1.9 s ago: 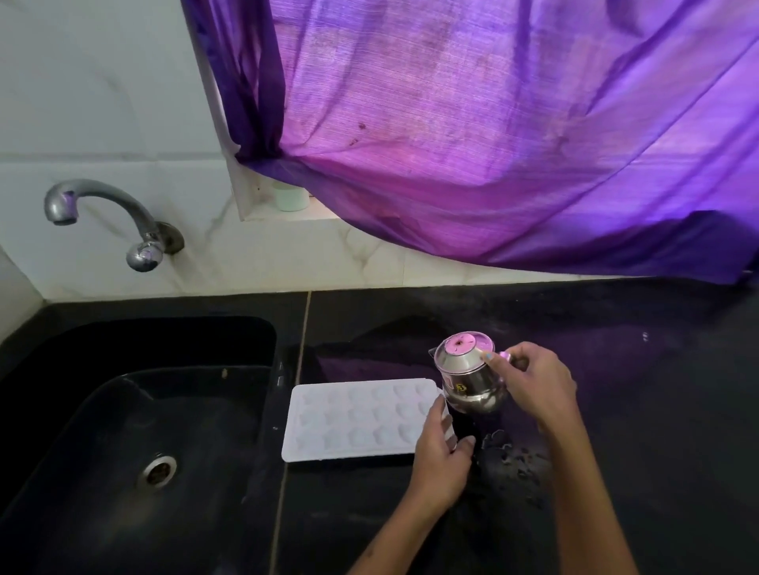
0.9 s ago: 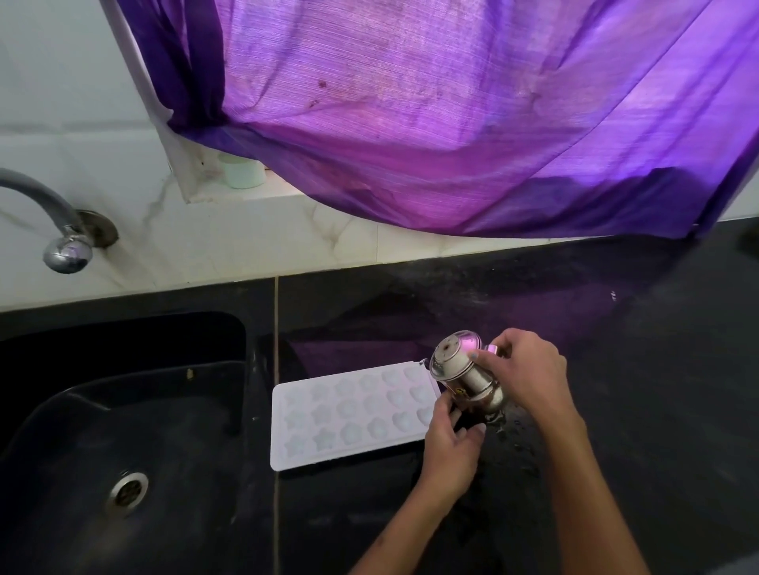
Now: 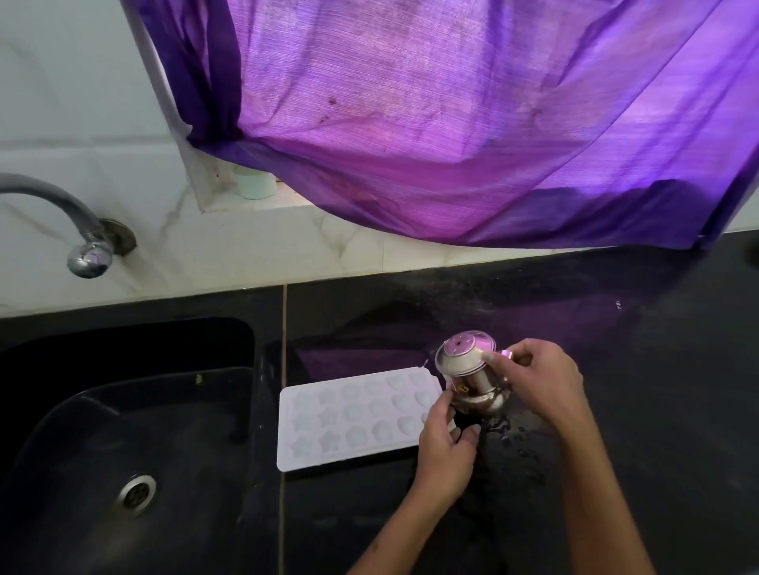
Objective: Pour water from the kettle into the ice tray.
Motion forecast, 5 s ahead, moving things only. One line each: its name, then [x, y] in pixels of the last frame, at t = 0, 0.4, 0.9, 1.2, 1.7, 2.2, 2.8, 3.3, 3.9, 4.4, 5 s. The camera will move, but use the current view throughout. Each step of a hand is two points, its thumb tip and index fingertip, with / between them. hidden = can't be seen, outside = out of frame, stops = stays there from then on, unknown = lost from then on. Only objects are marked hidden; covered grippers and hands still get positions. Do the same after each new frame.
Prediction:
small steel kettle with lid: [473, 371] [455, 369] [446, 371] [446, 371] [448, 373] [429, 370] [423, 373] [422, 370] [401, 373] [398, 373] [389, 368]
left hand: [473, 426]/[457, 382] [463, 427]/[448, 381] [460, 428]/[448, 384] [460, 428]/[447, 382] [458, 433]/[445, 387] [439, 426]/[422, 382] [436, 426]/[421, 387] [428, 425]/[410, 383] [420, 424]/[405, 390] [418, 424]/[403, 390] [404, 420]/[382, 381]
right hand: [483, 349]/[499, 366] [462, 343]/[477, 353] [446, 342]/[464, 350] [447, 342]/[464, 346] [451, 345]/[469, 355] [431, 342]/[449, 348] [421, 345]/[441, 345] [426, 342]/[442, 351] [398, 348]/[414, 348] [394, 347]/[411, 348] [393, 342]/[408, 347]

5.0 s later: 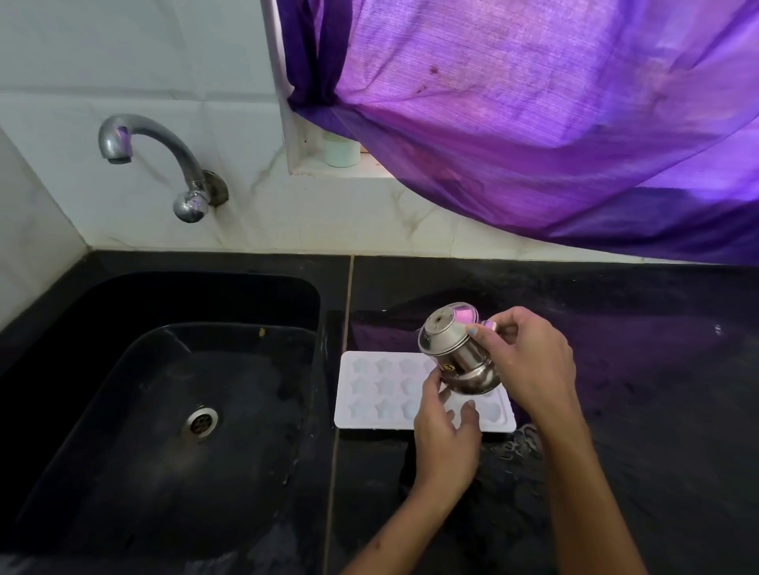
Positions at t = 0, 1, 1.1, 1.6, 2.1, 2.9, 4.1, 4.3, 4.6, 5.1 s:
small steel kettle with lid: [460, 347] [436, 356] [437, 356] [414, 348] [408, 349] [423, 343] [554, 389] [556, 387] [557, 386] [552, 377]
left hand: [467, 402]/[449, 360] [451, 407]/[438, 371] [449, 407]/[436, 368] [432, 400]/[412, 363] [427, 401]/[412, 367] [435, 398]/[408, 355] [574, 454]/[543, 407] [575, 452]/[545, 406] [572, 449]/[546, 404] [561, 441]/[532, 394]
right hand: [470, 321]/[484, 329] [438, 330]/[454, 335] [442, 327]/[458, 333] [426, 320]/[437, 324] [415, 321]/[428, 326] [443, 323]/[451, 330] [572, 362]/[580, 364] [573, 361]/[582, 362] [575, 359]/[584, 363] [574, 347]/[585, 356]

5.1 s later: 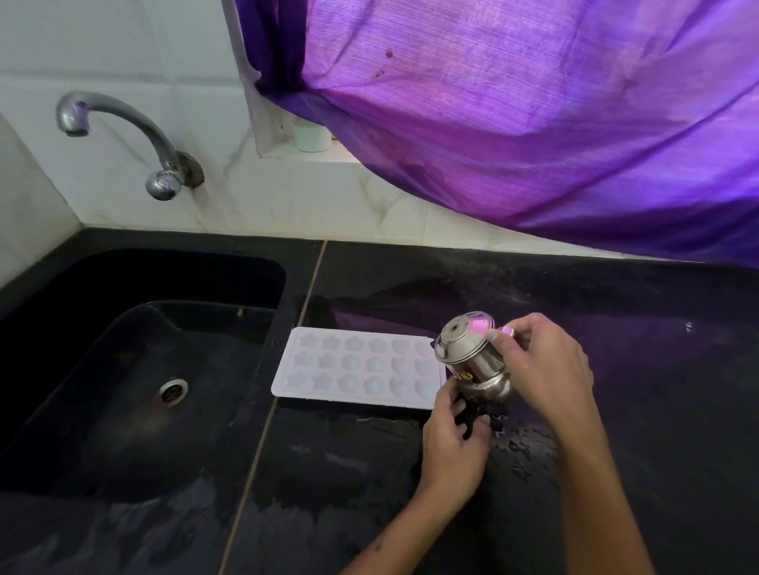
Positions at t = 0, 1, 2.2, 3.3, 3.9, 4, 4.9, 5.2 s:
small steel kettle with lid: [474, 354] [456, 345] [427, 341] [430, 335] [395, 346] [392, 345] [391, 348] [381, 344]
left hand: [481, 419]/[461, 373] [474, 403]/[456, 366] [451, 397]/[435, 363] [448, 389]/[425, 352] [412, 401]/[397, 363] [409, 401]/[396, 363] [393, 409]/[388, 368] [387, 407]/[379, 360]
right hand: [491, 324]/[501, 333] [461, 317]/[473, 321] [432, 312]/[443, 312] [439, 303]/[451, 308] [401, 312]/[410, 316] [398, 311]/[406, 315] [398, 319]/[410, 324] [387, 315]/[400, 318]

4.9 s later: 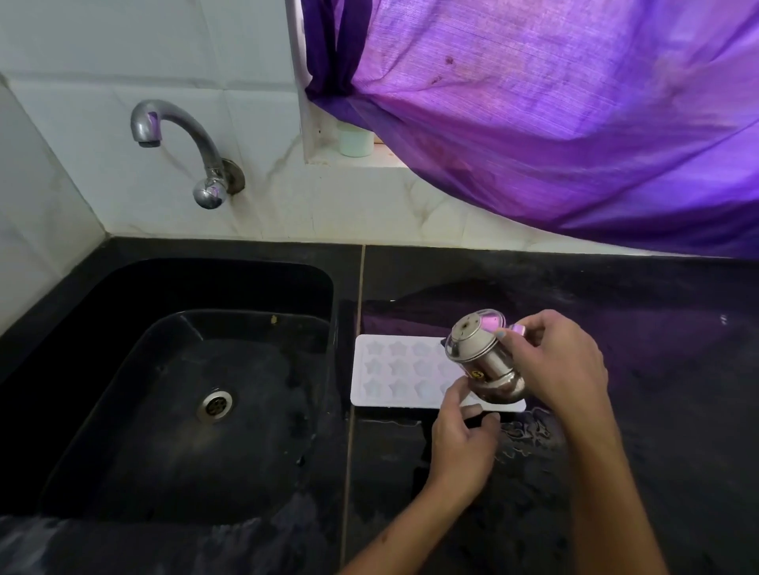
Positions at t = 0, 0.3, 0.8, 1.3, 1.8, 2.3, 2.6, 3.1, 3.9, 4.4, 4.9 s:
small steel kettle with lid: [486, 354] [478, 351] [456, 349] [451, 350] [452, 346] [422, 346] [421, 349] [432, 348] [575, 379] [573, 384] [578, 386]
left hand: [491, 414]/[477, 374] [485, 413]/[471, 367] [472, 407]/[458, 367] [466, 407]/[455, 368] [460, 406]/[447, 366] [438, 401]/[427, 366] [437, 404]/[426, 368] [446, 409]/[426, 365] [582, 441]/[567, 397] [587, 445]/[569, 403] [588, 449]/[568, 400]
right hand: [499, 326]/[511, 331] [489, 323]/[502, 326] [459, 321]/[472, 322] [453, 323]/[468, 322] [461, 317]/[474, 320] [425, 318]/[438, 320] [423, 319]/[436, 320] [441, 321]/[454, 328] [588, 357]/[607, 361] [578, 364]/[597, 365] [586, 362]/[606, 366]

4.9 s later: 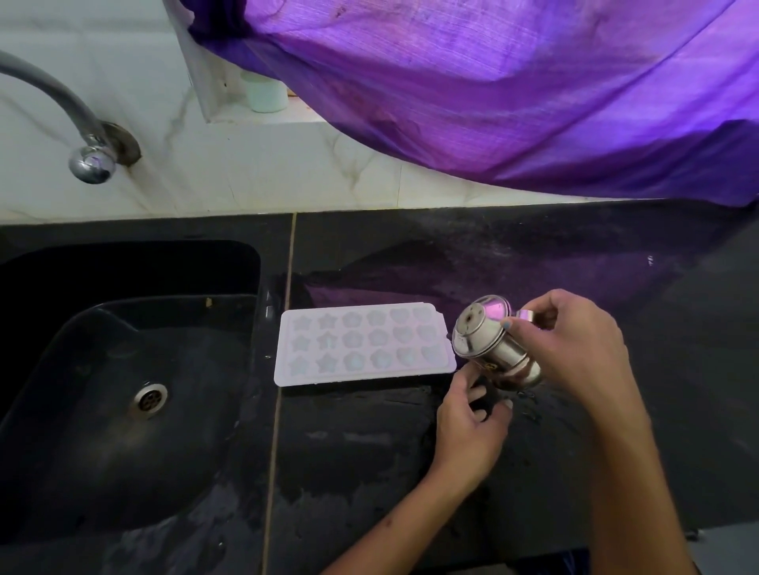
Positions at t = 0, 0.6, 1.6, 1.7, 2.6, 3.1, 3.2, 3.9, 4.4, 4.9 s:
small steel kettle with lid: [496, 341] [469, 336] [465, 340] [459, 336] [433, 337] [434, 333] [428, 330] [403, 331] [408, 333] [389, 330]
left hand: [508, 402]/[490, 356] [488, 405]/[472, 357] [471, 410]/[458, 358] [467, 408]/[452, 355] [452, 401]/[442, 360] [437, 393]/[432, 357] [431, 389]/[426, 355] [414, 388]/[407, 357] [414, 390]/[405, 358] [396, 390]/[388, 356]
right hand: [500, 317]/[519, 319] [469, 311]/[488, 314] [471, 313]/[490, 320] [467, 310]/[484, 315] [425, 310]/[444, 311] [432, 303]/[453, 311] [428, 300]/[449, 306] [397, 302]/[411, 301] [406, 305]/[422, 309] [382, 300]/[401, 303]

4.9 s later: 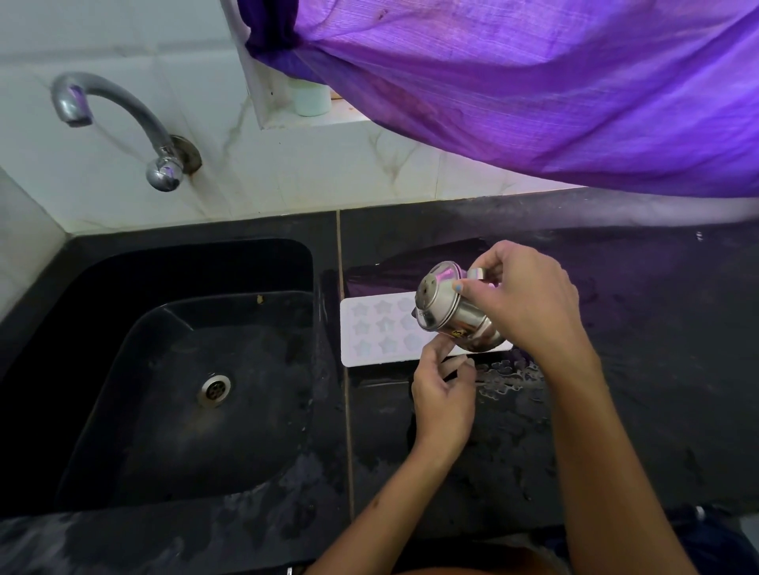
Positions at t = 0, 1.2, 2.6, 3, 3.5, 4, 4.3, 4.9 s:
small steel kettle with lid: [457, 306] [440, 308] [403, 307] [406, 307] [424, 300] [438, 289] [435, 266] [413, 225]
left hand: [463, 364]/[452, 333] [452, 368]/[442, 336] [425, 359]/[419, 336] [428, 358]/[421, 336] [405, 343]/[403, 319] [396, 306]/[385, 276] [399, 278]/[390, 250] [393, 229]/[374, 214]
right hand: [453, 276]/[472, 278] [436, 283]/[452, 280] [397, 284]/[412, 282] [400, 284]/[416, 281] [438, 279]/[447, 280] [464, 276]/[470, 277] [462, 257]/[468, 258] [433, 213]/[437, 212]

